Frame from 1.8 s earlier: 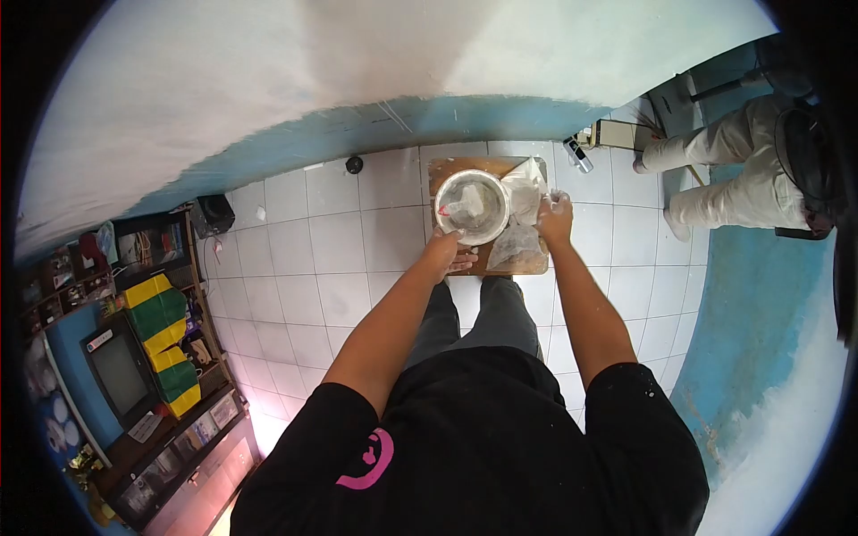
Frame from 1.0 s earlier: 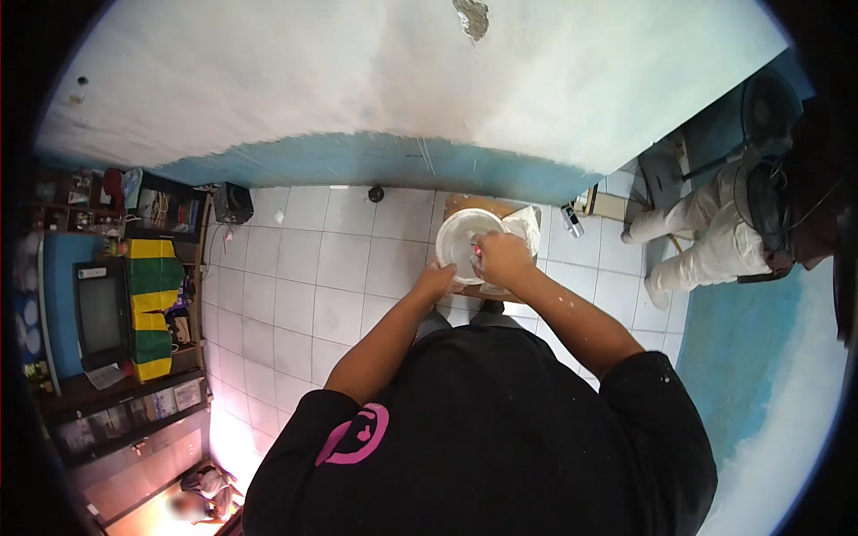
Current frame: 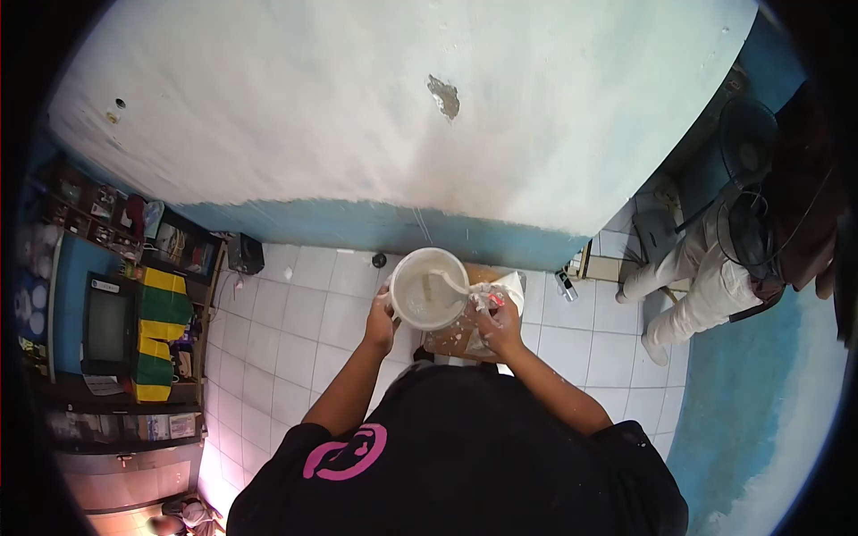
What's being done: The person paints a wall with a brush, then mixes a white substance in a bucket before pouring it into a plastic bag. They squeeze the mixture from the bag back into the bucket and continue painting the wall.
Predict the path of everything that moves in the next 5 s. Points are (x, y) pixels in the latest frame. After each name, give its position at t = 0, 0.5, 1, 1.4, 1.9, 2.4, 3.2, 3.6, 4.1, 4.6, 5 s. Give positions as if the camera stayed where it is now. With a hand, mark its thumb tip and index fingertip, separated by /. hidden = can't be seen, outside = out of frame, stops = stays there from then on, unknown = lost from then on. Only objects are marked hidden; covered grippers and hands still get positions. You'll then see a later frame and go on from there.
white plastic paint bucket: (430, 289) (389, 295) (335, 292) (280, 278) (271, 269) (267, 262) (260, 253) (277, 218) (283, 198) (277, 186) (281, 188)
wide paintbrush with red-tipped handle: (459, 288) (413, 298) (356, 288) (290, 270) (281, 272) (273, 267) (271, 257) (288, 231) (323, 185) (301, 177) (310, 160)
left hand: (388, 296)/(392, 281) (339, 286)/(367, 279) (307, 301)/(311, 274) (260, 287)/(260, 255) (251, 275)/(252, 245) (245, 264)/(248, 235) (238, 254)/(242, 225) (256, 218)/(262, 192) (261, 201)/(269, 176) (257, 182)/(269, 156) (259, 179)/(275, 155)
right hand: (475, 303)/(476, 293) (443, 312)/(439, 299) (359, 305)/(359, 294) (280, 282)/(280, 266) (266, 282)/(263, 272) (254, 273)/(256, 267) (256, 266)/(254, 256) (276, 230)/(273, 222) (323, 164)/(317, 169) (294, 166)/(282, 160) (286, 163)/(288, 153)

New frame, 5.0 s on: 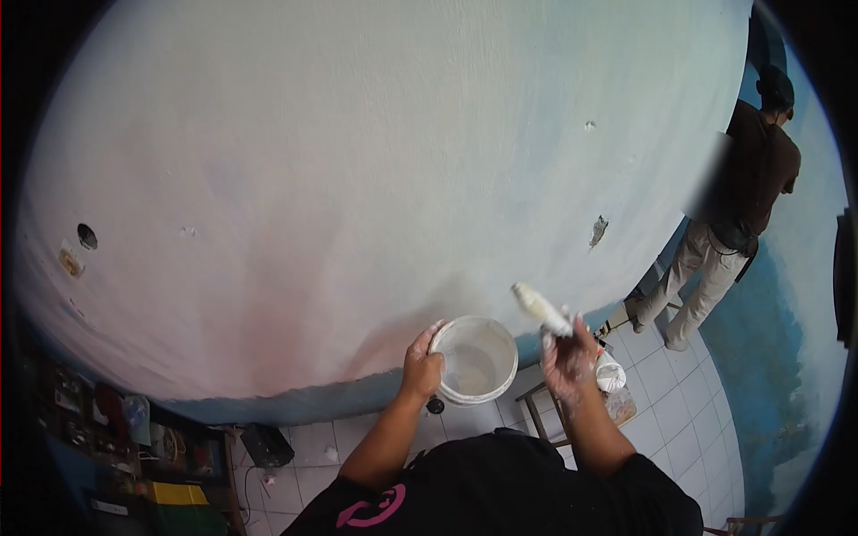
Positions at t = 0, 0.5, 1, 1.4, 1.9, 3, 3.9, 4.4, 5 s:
wide paintbrush with red-tipped handle: (548, 315) (554, 272) (551, 122) (515, 276) (514, 222) (556, 179) (573, 133) (609, 178) (602, 188)
left hand: (438, 359)/(445, 323) (443, 374)/(442, 338) (449, 377)/(444, 341) (445, 380)/(438, 344) (443, 384)/(437, 350) (444, 382)/(435, 347) (450, 376)/(445, 341) (454, 379)/(441, 347) (466, 381)/(450, 351)
right hand: (579, 319)/(561, 310) (551, 278)/(554, 262) (568, 151)/(552, 134) (531, 292)/(511, 284) (522, 258)/(515, 246) (574, 194)/(566, 191) (576, 168)/(571, 151) (607, 207)/(608, 200) (604, 223)/(600, 213)

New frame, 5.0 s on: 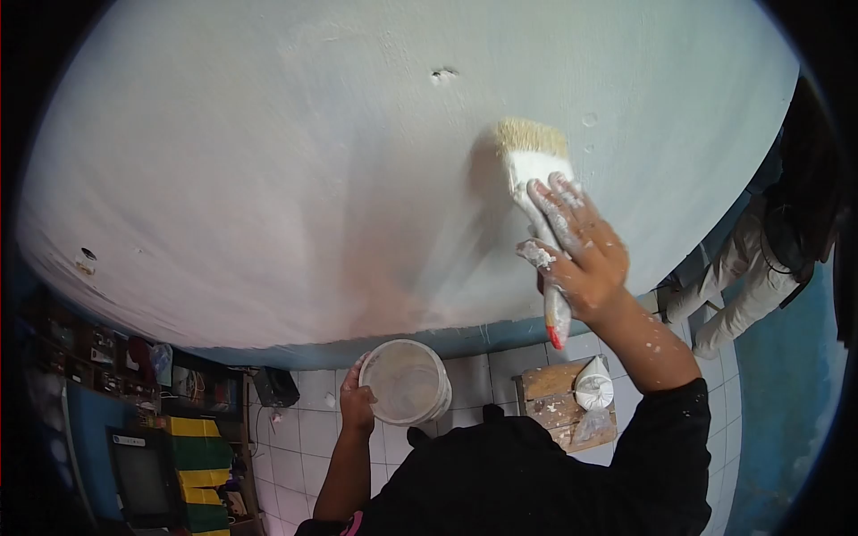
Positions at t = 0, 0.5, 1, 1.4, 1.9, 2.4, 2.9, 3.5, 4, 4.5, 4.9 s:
white plastic paint bucket: (405, 382) (400, 381) (397, 375) (398, 371) (385, 376) (386, 378) (390, 374) (371, 379) (316, 388) (307, 405) (298, 414)
wide paintbrush with red-tipped handle: (543, 201) (513, 220) (525, 246) (504, 307) (497, 316) (498, 304) (483, 285) (391, 279) (357, 302) (360, 287) (444, 339)
left hand: (371, 395)/(369, 358) (365, 392)/(363, 357) (361, 388)/(359, 355) (363, 382)/(362, 350) (352, 389)/(349, 353) (352, 389)/(350, 354) (355, 385)/(355, 347) (342, 390)/(338, 353) (291, 395)/(293, 360) (283, 407)/(288, 376) (274, 417)/(280, 386)
right hand: (535, 263)/(528, 247) (519, 261)/(511, 251) (526, 278)/(530, 277) (511, 328)/(503, 322) (507, 336)/(501, 332) (503, 331)/(503, 327) (485, 325)/(480, 319) (399, 317)/(396, 312) (371, 315)/(361, 320) (367, 305)/(360, 304) (444, 336)/(457, 331)

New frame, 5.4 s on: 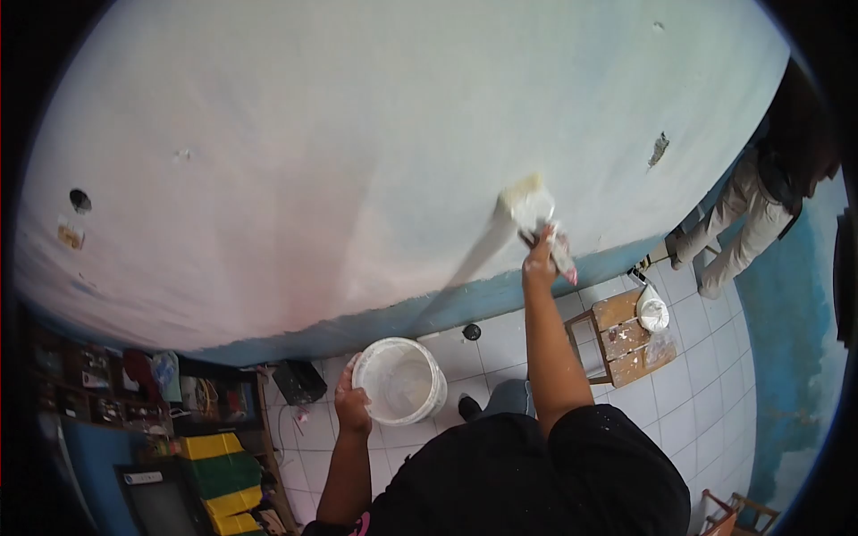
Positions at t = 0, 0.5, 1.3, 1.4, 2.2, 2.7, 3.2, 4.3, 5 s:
white plastic paint bucket: (399, 382) (420, 369) (525, 304) (540, 294) (607, 296) (594, 358) (608, 370) (676, 287) (676, 277)
wide paintbrush with red-tipped handle: (539, 222) (629, 144) (617, 223) (633, 217) (614, 291) (601, 362) (612, 371) (694, 287) (668, 288)
left hand: (364, 396)/(362, 358) (384, 381)/(383, 342) (495, 320)/(481, 276) (509, 310)/(495, 267) (581, 307)/(575, 264) (564, 381)/(555, 340) (580, 388)/(573, 352) (662, 308)/(655, 273) (664, 297)/(655, 260)
right hand: (540, 229)/(549, 224) (651, 160)/(638, 150) (626, 210)/(620, 212) (642, 213)/(634, 213) (617, 294)/(614, 283) (608, 363)/(607, 353) (624, 370)/(622, 367) (714, 270)/(706, 272) (678, 288)/(679, 283)

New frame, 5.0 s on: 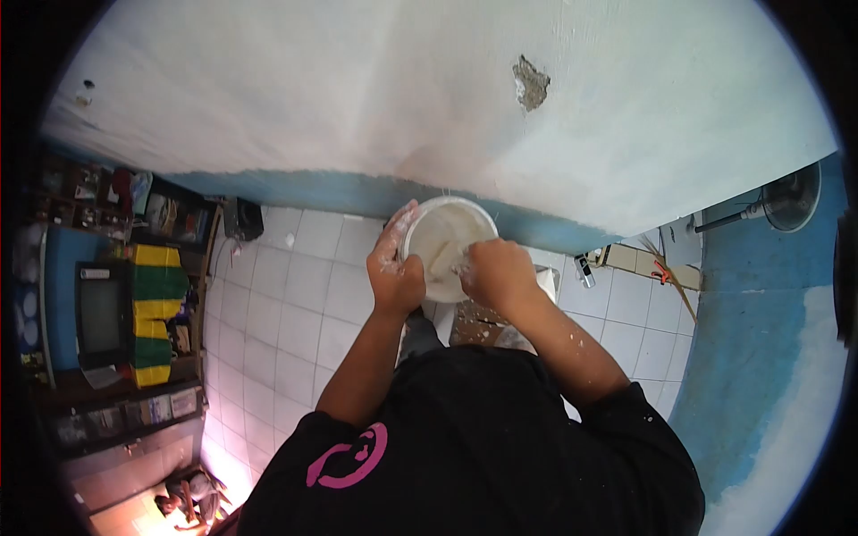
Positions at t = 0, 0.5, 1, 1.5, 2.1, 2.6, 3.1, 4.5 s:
white plastic paint bucket: (449, 249) (410, 230) (408, 228) (371, 225) (353, 226) (341, 229) (333, 226) (331, 241)
wide paintbrush with red-tipped handle: (453, 261) (460, 254) (518, 205) (483, 52) (451, 59) (448, 143) (450, 195) (396, 125)
left hand: (408, 259)/(414, 209) (373, 233)/(378, 190) (368, 227)/(375, 186) (336, 233)/(336, 193) (323, 231)/(325, 194) (312, 233)/(319, 198) (305, 232)/(312, 196) (305, 248)/(310, 211)
right hand: (467, 271)/(482, 267) (503, 290)/(499, 268) (520, 238)/(516, 237) (474, 98)/(471, 99) (449, 85)/(444, 97) (447, 159)/(440, 167) (448, 204)/(445, 209) (398, 134)/(394, 137)

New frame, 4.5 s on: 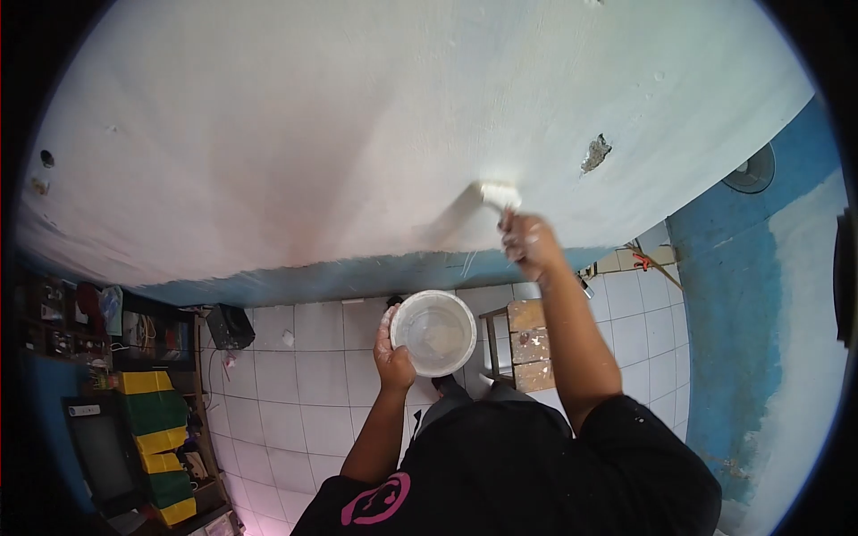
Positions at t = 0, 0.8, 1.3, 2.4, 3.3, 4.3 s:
white plastic paint bucket: (433, 334) (448, 326) (435, 309) (300, 299) (244, 300) (207, 312)
wide paintbrush with red-tipped handle: (504, 205) (614, 150) (614, 135) hidden (204, 118) (206, 68)
left hand: (405, 349)/(395, 309) (417, 346)/(405, 298) (403, 334)/(386, 287) (269, 316)/(259, 267) (221, 315)/(212, 269) (186, 332)/(178, 276)
right hand: (509, 214)/(504, 217) (634, 230)/(606, 146) (626, 149)/(603, 149) outside (224, 145)/(212, 123) (216, 115)/(216, 99)

